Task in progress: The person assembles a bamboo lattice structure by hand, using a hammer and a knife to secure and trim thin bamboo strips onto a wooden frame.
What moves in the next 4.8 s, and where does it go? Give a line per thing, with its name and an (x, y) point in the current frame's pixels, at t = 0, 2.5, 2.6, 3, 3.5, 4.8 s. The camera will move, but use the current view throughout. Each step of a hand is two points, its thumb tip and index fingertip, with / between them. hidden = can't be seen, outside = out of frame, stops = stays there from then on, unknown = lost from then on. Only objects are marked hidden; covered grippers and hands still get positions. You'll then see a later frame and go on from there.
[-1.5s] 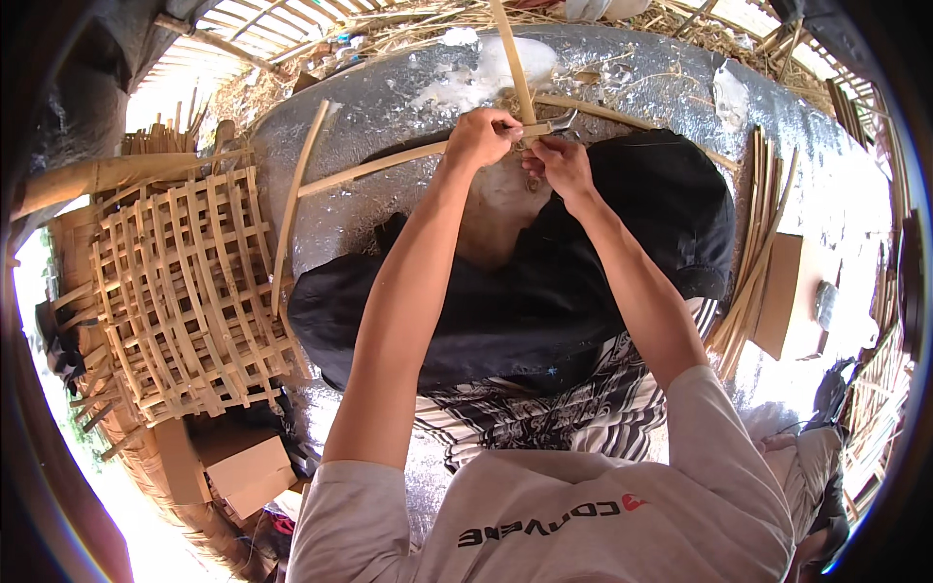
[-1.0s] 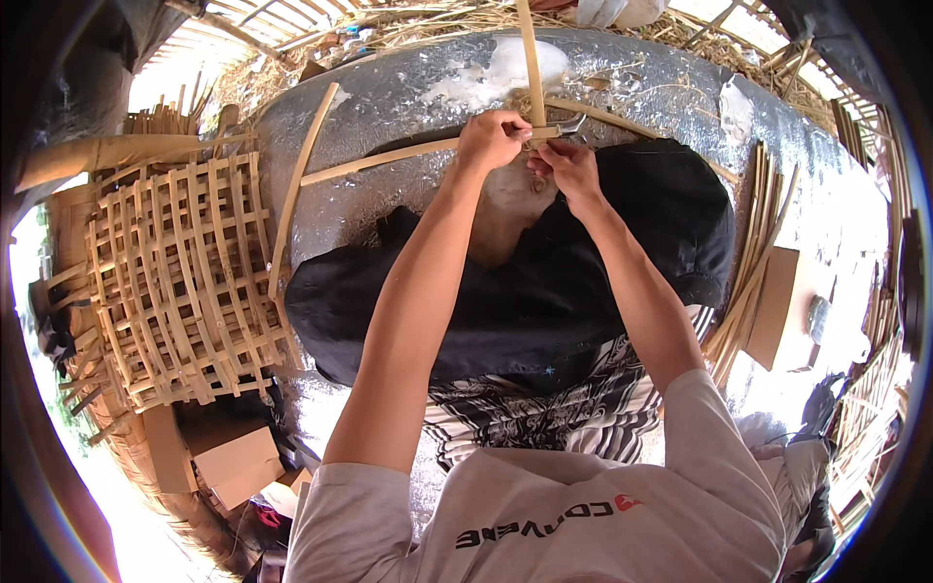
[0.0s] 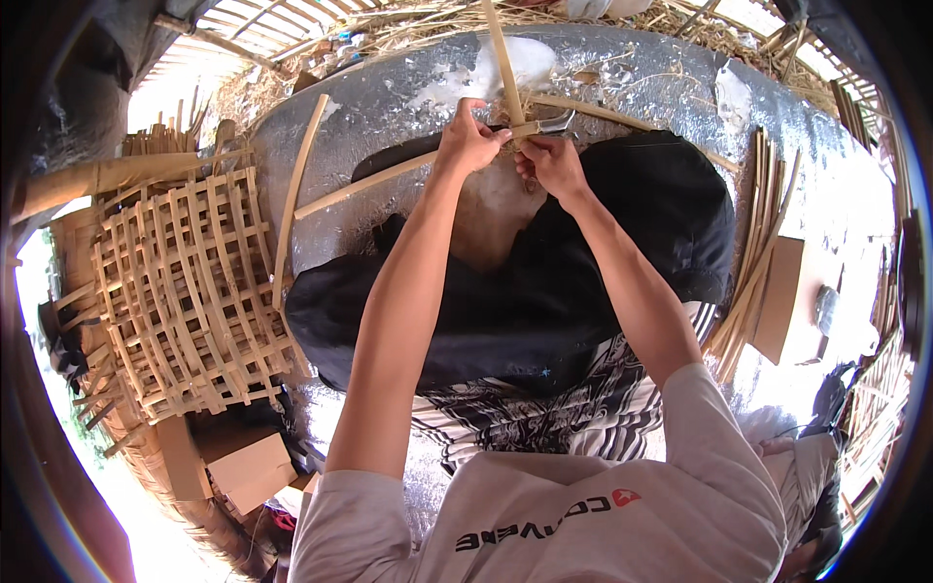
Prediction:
long bamboo strip: (408, 166) (409, 191) (414, 190) (411, 189) (411, 189) (418, 191)
bamboo strip: (504, 64) (504, 86) stops
left hand: (508, 133)/(497, 128) (497, 156)/(486, 157) (500, 156)/(488, 158) (493, 155)/(482, 156) (490, 155)/(480, 158) (514, 160)/(514, 152)
right hand: (521, 140)/(517, 157) (875, 300)/(876, 298) (856, 316)/(855, 313) (835, 313)/(835, 311) (826, 311)/(827, 306) (568, 169)/(563, 161)

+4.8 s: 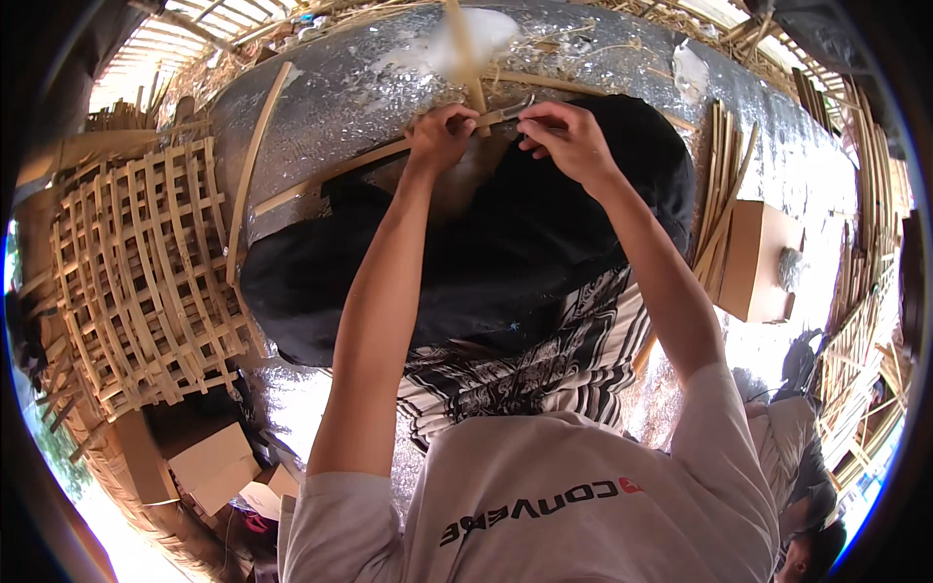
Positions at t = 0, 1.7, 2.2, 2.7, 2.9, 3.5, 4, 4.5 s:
wooden-handled hammer: (646, 350) (646, 350) (659, 353) (649, 258) (603, 237) (573, 222) stops
left hand: (473, 124)/(473, 116) (485, 117)/(474, 112) (479, 120)/(469, 116) (479, 121)/(469, 116) (489, 123)/(476, 117) (483, 130)/(473, 117) (488, 139)/(472, 119) (479, 131)/(473, 120)
right hand: (528, 126)/(524, 119) (656, 299)/(672, 294) (673, 319)/(660, 333) (641, 246)/(652, 256) (600, 235)/(620, 238) (498, 110)/(495, 106) (504, 112)/(504, 105) (502, 113)/(504, 107)

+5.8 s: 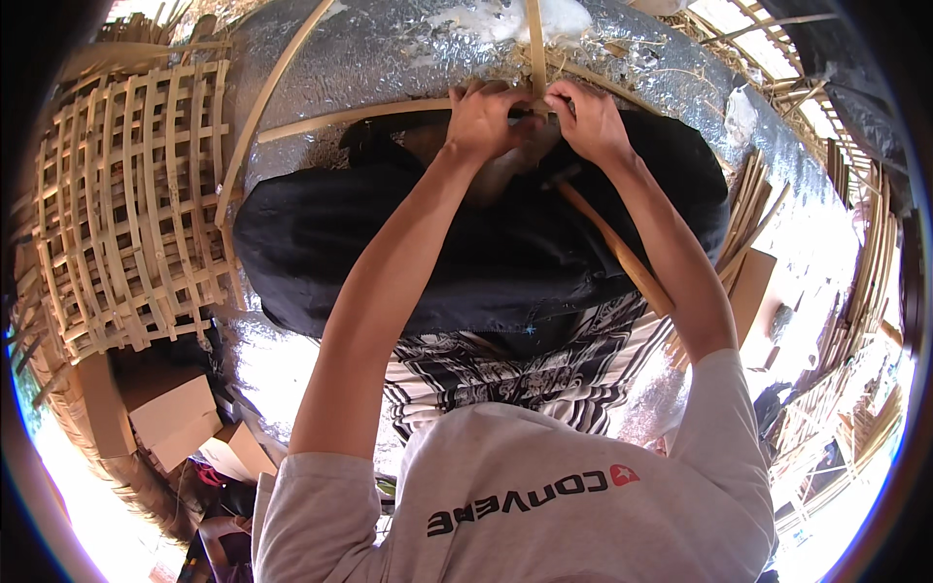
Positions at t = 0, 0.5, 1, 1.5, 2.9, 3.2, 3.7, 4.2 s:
wooden-handled hammer: (606, 232) (606, 232) (606, 232) (606, 232) (600, 157) (598, 156) (626, 181) (627, 147)
left hand: (536, 123)/(528, 103) (537, 123)/(529, 101) (535, 109)/(537, 94) (543, 102)/(543, 92) (547, 96)/(542, 97) (546, 97)/(541, 95) (533, 101)/(540, 91) (532, 106)/(528, 92)
right hand: (549, 97)/(554, 96) (549, 96)/(554, 95) (551, 95)/(556, 94) (549, 94)/(554, 92) (597, 127)/(598, 101) (597, 121)/(599, 95) (610, 146)/(616, 139) (612, 122)/(619, 134)

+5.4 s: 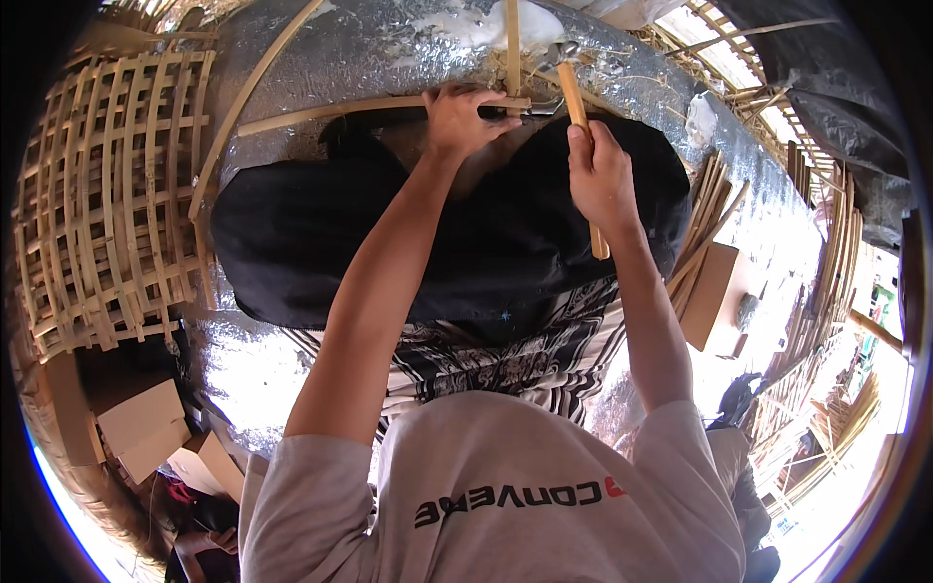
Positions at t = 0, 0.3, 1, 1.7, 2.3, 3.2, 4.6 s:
wooden-handled hammer: (585, 146) (573, 153) (586, 128) (576, 127) (595, 117) (607, 107) (562, 163)
right hand: (575, 129)/(580, 140) (563, 135)/(571, 146) (575, 123)/(580, 122) (571, 121)/(576, 124) (593, 110)/(596, 104) (591, 109)/(593, 108) (570, 139)/(578, 137)

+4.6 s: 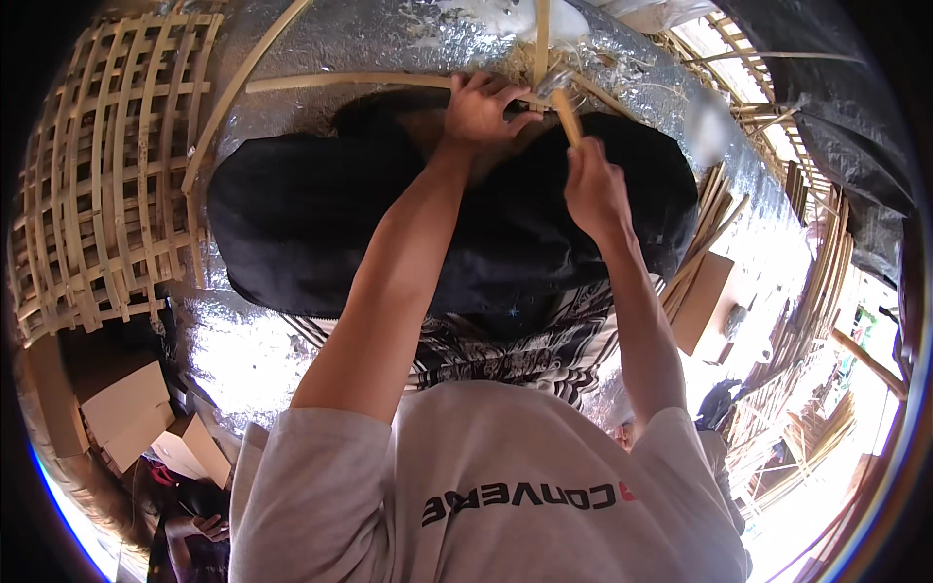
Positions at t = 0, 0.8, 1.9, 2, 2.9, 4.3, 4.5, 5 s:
long bamboo strip: (397, 79) (399, 78) (396, 78) (396, 83) (395, 82) (398, 88) (393, 106) (406, 106)
bamboo strip: (542, 32) (542, 32) (542, 32) (542, 32) (542, 32) (557, 27) (562, 36) (569, 45)
wooden-handled hammer: (582, 160) (587, 151) (580, 151) (588, 156) (590, 147) (603, 191) (592, 186) (584, 183)
left hand: (537, 114)/(520, 86) (538, 114)/(523, 85) (536, 106)/(517, 78) (537, 104)/(519, 76) (537, 106)/(520, 78) (535, 110)/(516, 82) (516, 133)/(506, 99) (512, 131)/(508, 100)
right hand: (590, 136)/(598, 135) (579, 134)/(587, 136) (585, 131)/(592, 135) (583, 131)/(590, 136) (579, 128)/(588, 133) (618, 171)/(602, 178) (611, 167)/(594, 177) (604, 163)/(586, 175)

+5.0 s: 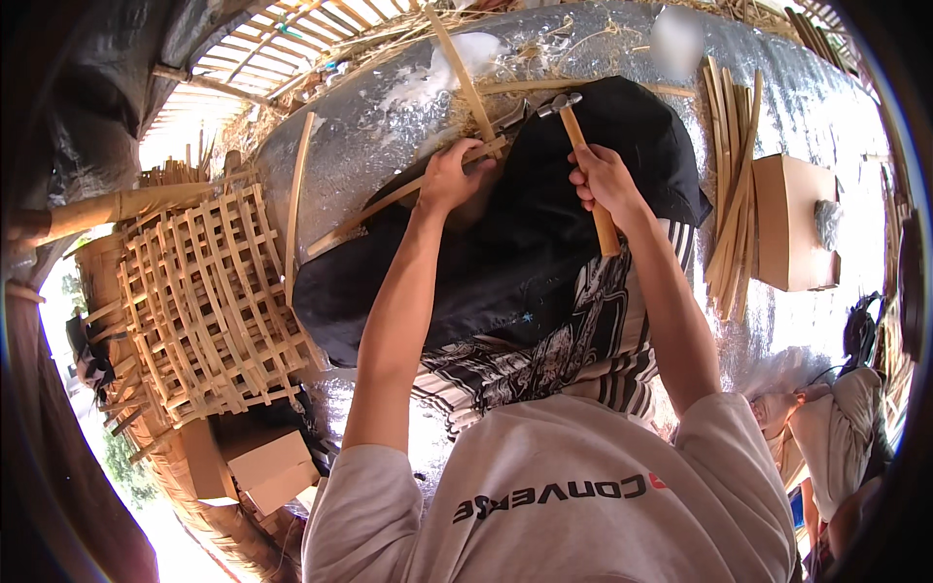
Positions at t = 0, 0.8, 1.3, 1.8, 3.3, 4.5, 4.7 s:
wooden-handled hammer: (589, 172) (587, 171) (587, 173) (587, 175) (541, 208) stops
left hand: (496, 164)/(480, 141) (495, 153)/(482, 137) (483, 145)/(472, 149) (477, 148)/(468, 146) (496, 167)/(487, 148) stops
right hand: (579, 145)/(573, 165) (577, 145)/(571, 165) (577, 146)/(571, 166) (575, 148)/(569, 166) (719, 200)/(740, 187) (742, 218)/(747, 207) (732, 215)/(738, 206)

